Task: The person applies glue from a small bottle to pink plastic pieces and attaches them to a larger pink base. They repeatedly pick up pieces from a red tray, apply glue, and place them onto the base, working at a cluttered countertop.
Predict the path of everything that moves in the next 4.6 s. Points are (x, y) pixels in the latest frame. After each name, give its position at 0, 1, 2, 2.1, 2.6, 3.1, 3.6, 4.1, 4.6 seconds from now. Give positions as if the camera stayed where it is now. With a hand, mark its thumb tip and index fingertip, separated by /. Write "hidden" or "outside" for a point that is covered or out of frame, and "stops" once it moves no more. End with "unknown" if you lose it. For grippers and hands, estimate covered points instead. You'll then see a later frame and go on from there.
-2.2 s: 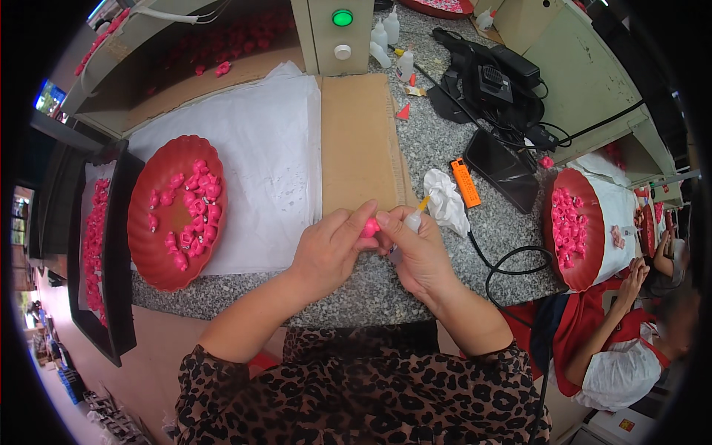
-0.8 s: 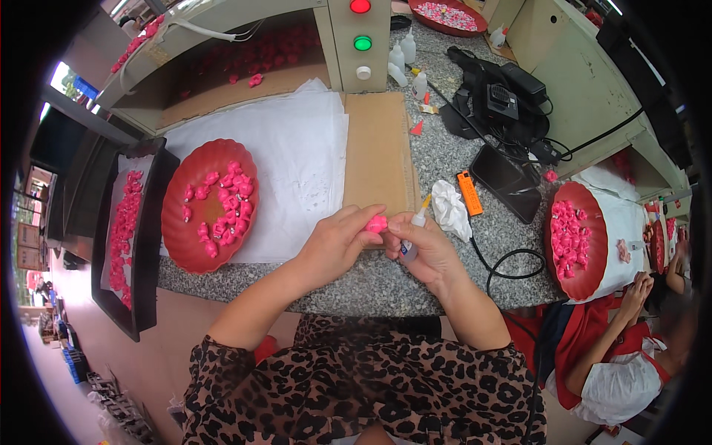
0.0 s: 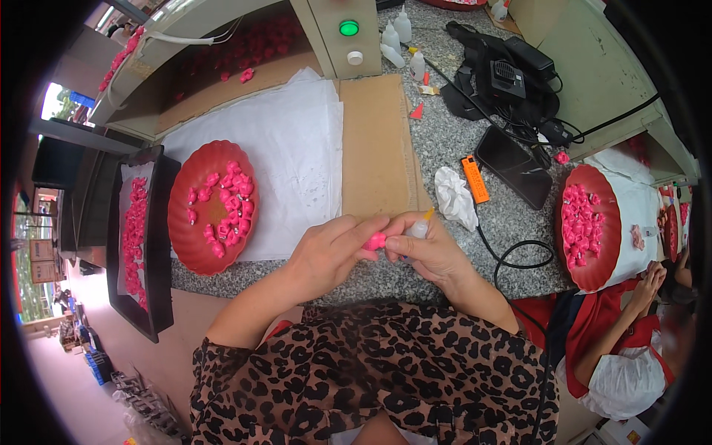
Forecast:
right hand: (391, 241)/(388, 239) (381, 243)/(381, 247) (378, 241)/(378, 245) (377, 241)/(379, 245) (378, 240)/(378, 244) (377, 239)/(377, 243) (379, 236)/(379, 240) (380, 234)/(380, 237) (382, 230)/(380, 234)

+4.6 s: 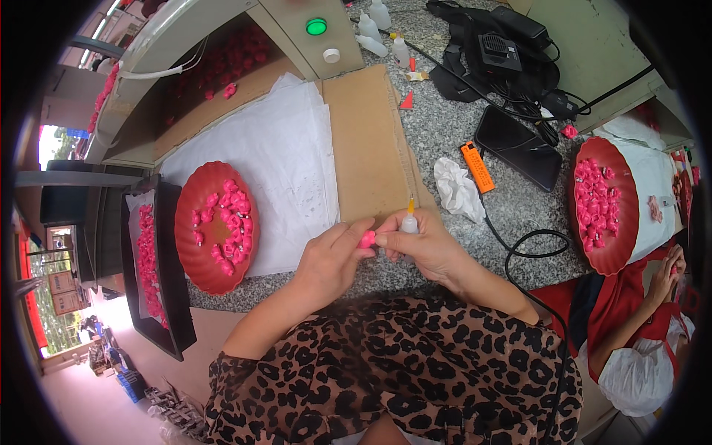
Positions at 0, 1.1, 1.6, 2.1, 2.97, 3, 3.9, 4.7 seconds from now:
small glue bottle with yellow nozzle: (409, 224) (412, 211) (410, 223) (439, 200) (452, 201) (453, 200) (440, 206) (442, 189)
pink plastic toy piece: (367, 239) (368, 225) (368, 230) (222, 205) hidden hidden hidden hidden
left hand: (366, 250)/(368, 222) (374, 237)/(370, 210) (376, 238)/(364, 222) (231, 209)/(216, 195) (233, 75)/(212, 78) (234, 72)/(213, 74) (250, 35)/(245, 32) (188, 133)/(190, 128)
right hand: (381, 236)/(380, 239) (383, 222)/(377, 219) (381, 236)/(373, 221) (406, 200)/(407, 186) (427, 198)/(428, 191) (427, 201)/(428, 194) (434, 197)/(430, 192) (416, 177)/(415, 172)

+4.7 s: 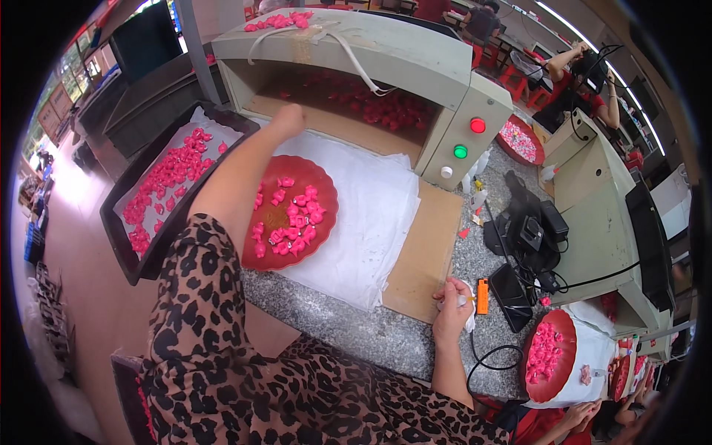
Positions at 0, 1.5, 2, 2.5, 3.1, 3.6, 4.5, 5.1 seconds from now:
pink plastic toy piece: hidden (407, 206) (431, 284) (430, 289) (422, 293) (420, 294) (418, 284) (416, 280)
left hand: (300, 120)/(302, 118) (408, 214)/(411, 203) (424, 286)/(438, 274) (423, 283)/(429, 276) (419, 295)/(425, 286) (415, 304)/(422, 286) (415, 294)/(421, 276) (414, 290)/(419, 270)
right hand: (450, 285)/(449, 281) (443, 291)/(438, 288) (435, 291)/(431, 284) (442, 290)/(433, 288) (435, 286)/(428, 284) (443, 287)/(435, 284) (468, 301)/(473, 291) (448, 308)/(461, 301)

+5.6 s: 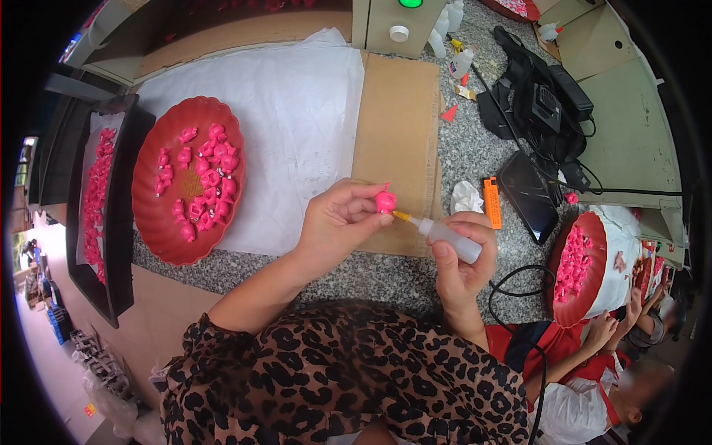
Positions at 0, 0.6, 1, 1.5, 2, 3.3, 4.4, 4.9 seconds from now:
left hand: (386, 219)/(387, 187) (384, 220)/(388, 188) (384, 219)/(386, 189) (383, 219)/(385, 189) (380, 216)/(383, 190) stops

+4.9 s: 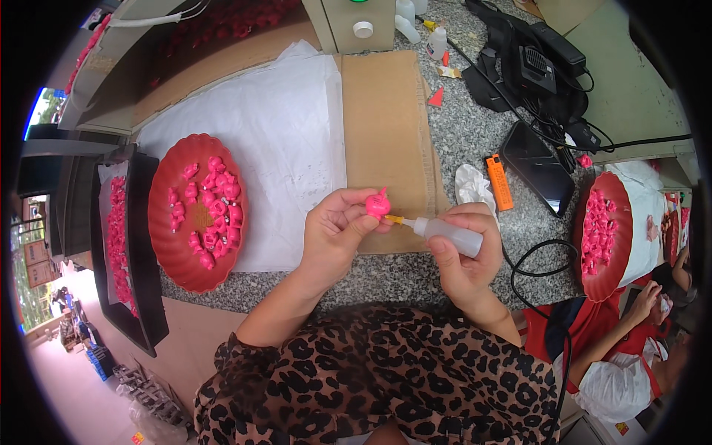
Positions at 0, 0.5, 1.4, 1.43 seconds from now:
small glue bottle with yellow nozzle: (447, 235) (439, 242) (461, 221) (461, 220)
right hand: (429, 240)/(452, 219) (417, 249)/(444, 226) (455, 222)/(464, 203) (457, 219)/(465, 201)

